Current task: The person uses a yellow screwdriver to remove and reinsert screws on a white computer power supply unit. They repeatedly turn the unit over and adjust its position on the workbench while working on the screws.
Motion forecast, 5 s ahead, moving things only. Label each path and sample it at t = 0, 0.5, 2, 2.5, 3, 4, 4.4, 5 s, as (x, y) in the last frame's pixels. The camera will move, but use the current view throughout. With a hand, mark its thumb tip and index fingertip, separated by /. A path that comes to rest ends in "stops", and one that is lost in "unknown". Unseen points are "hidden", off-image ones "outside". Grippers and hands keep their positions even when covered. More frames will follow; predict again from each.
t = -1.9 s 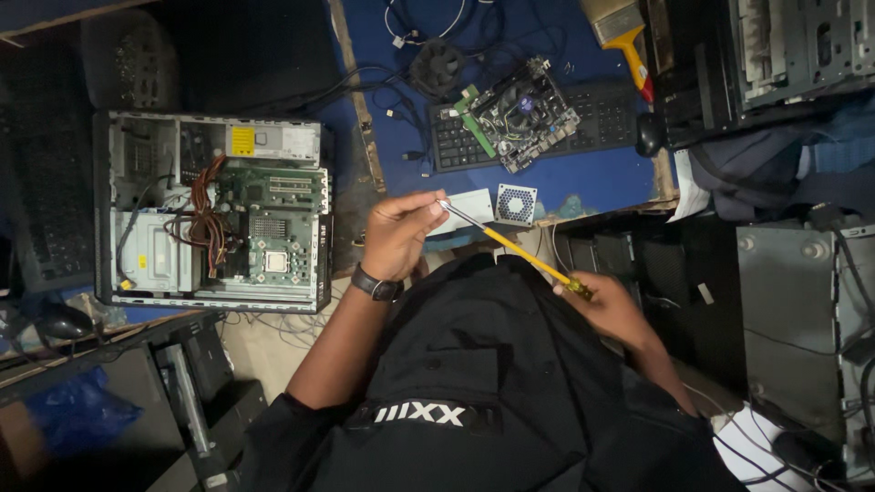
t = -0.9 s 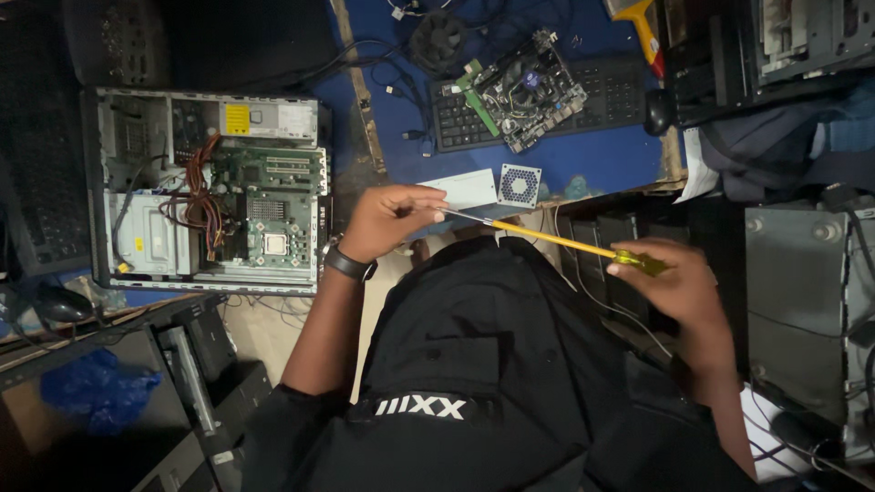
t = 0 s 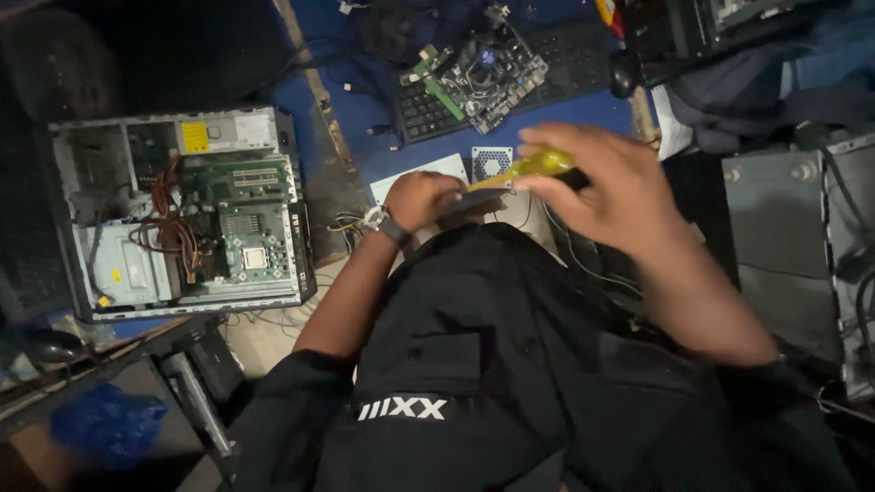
yellow screwdriver: (517, 174) (502, 135) hidden hidden (494, 148) hidden hidden (466, 165)
white power supply unit: (417, 182) (417, 182) (417, 182) (417, 182) (417, 182) (408, 186) (409, 185) (395, 191)
left hand: (457, 199)/(462, 190) (460, 173)/(463, 169) (467, 168)/(477, 153) (467, 171)/(471, 163) (468, 173)/(488, 149) (472, 189)/(466, 163) (478, 189)/(467, 173) (457, 175)/(461, 154)
right hand: (524, 189)/(535, 133) (480, 156)/(494, 103) (474, 172)/(497, 145) (466, 195)/(497, 166) (469, 164)/(509, 151) (474, 192)/(499, 168) (474, 187)/(494, 180) (492, 181)/(500, 127)

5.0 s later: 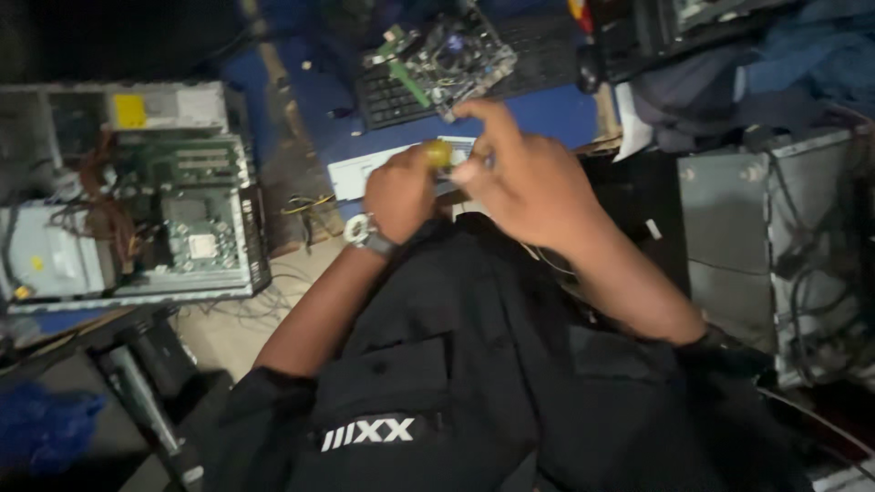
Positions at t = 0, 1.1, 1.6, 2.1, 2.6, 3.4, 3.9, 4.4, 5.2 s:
yellow screwdriver: (437, 156) (314, 235) (315, 221) (303, 211) (304, 208) (295, 221) (278, 228) (274, 232) (331, 187)
left hand: (429, 166)/(433, 144) (341, 222)/(331, 210) (340, 212)/(331, 197) (318, 203)/(314, 188) (321, 202)/(318, 187) (330, 212)/(327, 200) (319, 219)/(316, 207) (320, 220)/(316, 209) (345, 205)/(339, 187)
right hand: (466, 174)/(474, 117) (567, 104)/(567, 104) (487, 160)/(485, 158) (469, 172)/(465, 176) (468, 177)/(461, 179) (460, 175)/(456, 179) (440, 187)/(438, 190) (423, 173)/(414, 175) (332, 213)/(292, 185)

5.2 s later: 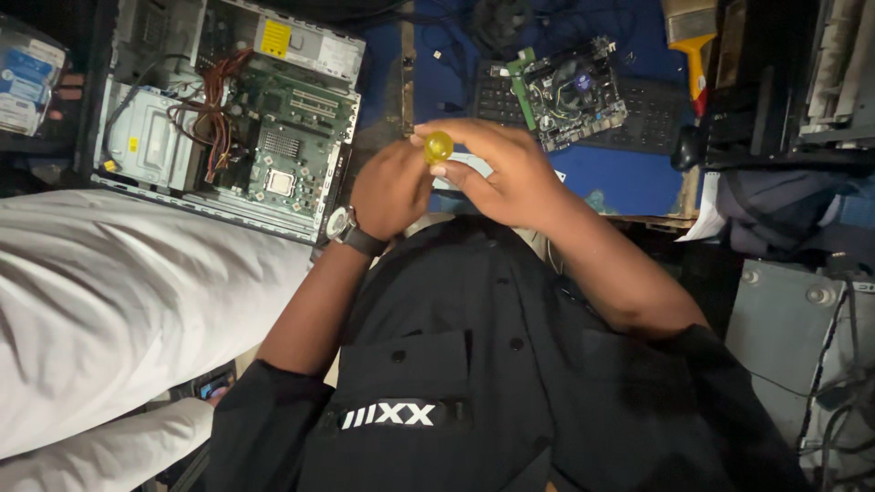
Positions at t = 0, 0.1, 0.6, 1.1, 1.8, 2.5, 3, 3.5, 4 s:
yellow screwdriver: (437, 146) (438, 146) (438, 149) (439, 148) (442, 150) (499, 160) (520, 176) (534, 179) (538, 190)
left hand: (430, 172)/(433, 152) (428, 171)/(432, 150) (430, 172)/(433, 151) (430, 172)/(434, 150) (436, 176)/(441, 156) (417, 180)/(420, 171) (430, 176)/(439, 175) (409, 168)/(417, 168) (393, 170)/(396, 163)
right hand: (443, 166)/(424, 126) (444, 167)/(426, 129) (441, 169)/(426, 131) (441, 168)/(426, 130) (444, 171)/(431, 134) (510, 172)/(507, 130) (546, 183)/(551, 143) (578, 192)/(602, 163) (592, 204)/(624, 183)

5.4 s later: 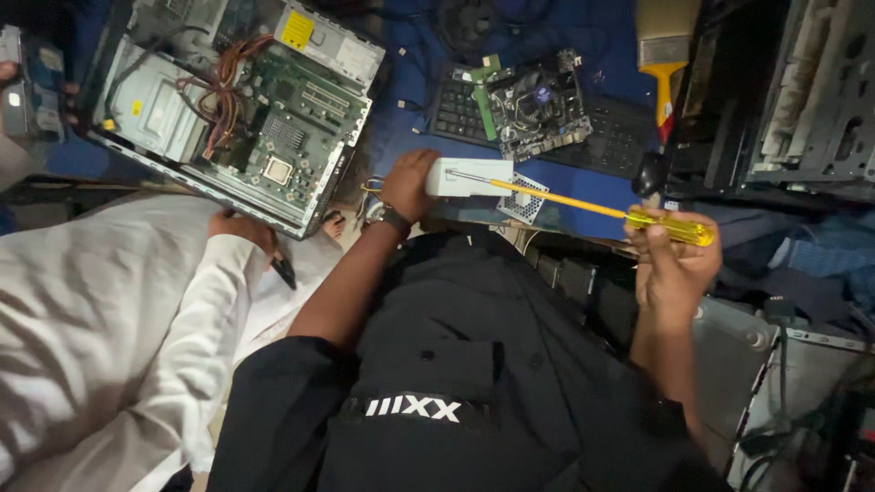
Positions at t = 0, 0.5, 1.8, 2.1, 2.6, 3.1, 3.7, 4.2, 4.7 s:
yellow screwdriver: (588, 206) (539, 199) (515, 192) (476, 190) (418, 175) (436, 171) (417, 178) (432, 182) (434, 182)
white power supply unit: (470, 179) (461, 180) (458, 181) (457, 180) (437, 182) (448, 183) (432, 185) (438, 187) (384, 190)
left hand: (439, 193)/(436, 154) (422, 197)/(422, 151) (424, 198)/(423, 152) (425, 200)/(422, 152) (432, 198)/(428, 155) (432, 204)/(427, 157) (432, 202)/(427, 155) (432, 203)/(427, 159) (411, 159)/(416, 147)
right hand: (656, 224)/(677, 214) (579, 212)/(604, 200) (537, 203)/(558, 187) (486, 206)/(524, 194) (459, 173)/(449, 159) (479, 162)/(470, 146) (460, 172)/(457, 163) (469, 179)/(468, 162) (480, 181)/(477, 172)

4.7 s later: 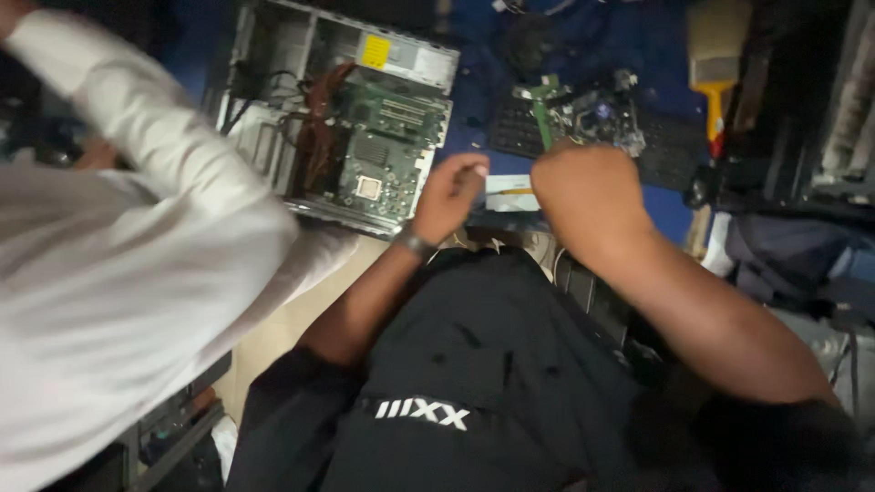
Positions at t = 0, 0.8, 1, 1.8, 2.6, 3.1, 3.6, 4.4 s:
yellow screwdriver: (521, 191) (498, 198) (485, 204) hidden (605, 234) (614, 256) (664, 208) (633, 195)
white power supply unit: (513, 195) (513, 195) (513, 195) (510, 207) (540, 213) (541, 207) (576, 209) (561, 211)
square metal fan grille: (578, 221) (578, 221) (578, 221) (578, 221) (578, 221) (578, 221) (578, 221) (599, 238)
left hand: (488, 171)/(490, 159) (761, 409)/(790, 401) (795, 346)/(816, 332) (504, 249)/(513, 233) (503, 228)/(500, 185) (509, 225)/(511, 181) (551, 225)/(547, 186) (547, 202)/(540, 187)
right hand: (570, 189)/(565, 180) (532, 231)/(545, 214) (520, 229)/(527, 226) (544, 237)/(564, 224) (636, 262)/(656, 263) (593, 297)/(590, 325) (650, 254)/(660, 246) (640, 259)/(668, 215)

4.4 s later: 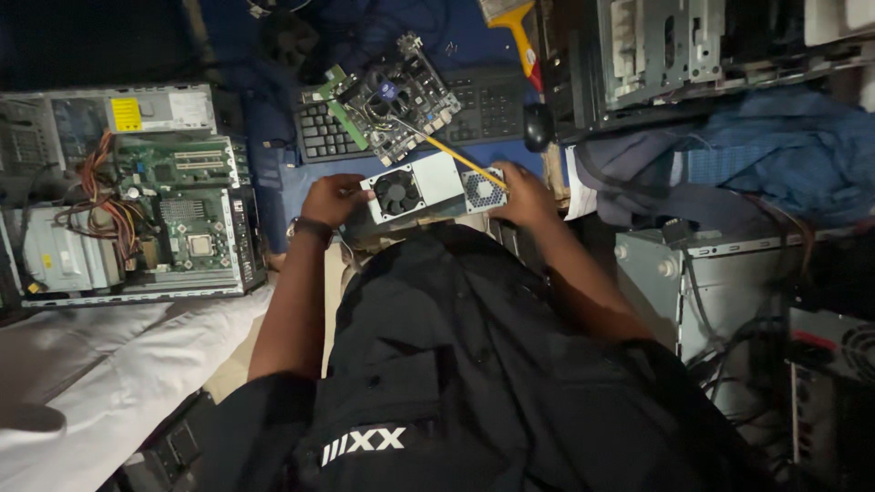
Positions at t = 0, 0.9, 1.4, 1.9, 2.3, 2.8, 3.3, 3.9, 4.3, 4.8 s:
yellow screwdriver: (454, 154) (450, 156) (361, 203) (361, 196) (361, 198) (462, 129) (523, 111) (552, 130) (564, 129) (544, 133)
white power supply unit: (413, 189) (424, 189) (432, 188) (434, 189) (435, 189) (433, 186) (432, 178) stops
square metal fan grille: (484, 190) (469, 192) (419, 191) (421, 191) (420, 192) (415, 188) stops
left hand: (371, 195)/(363, 181) (377, 203)/(372, 170) (394, 231)/(369, 174) (390, 233)/(375, 180) (389, 233)/(376, 180) (386, 229)/(372, 173) (418, 133)/(420, 123) (455, 18)/(455, 19) (463, 21)/(461, 20) (467, 72)/(469, 65)
right hand: (487, 215)/(495, 162) (457, 219)/(483, 165) (416, 227)/(410, 170) (415, 230)/(413, 172) (414, 227)/(415, 174) (472, 190)/(472, 186) (528, 177)/(524, 179) (568, 182)/(564, 181) (575, 179)/(570, 178) (565, 196)/(562, 189)

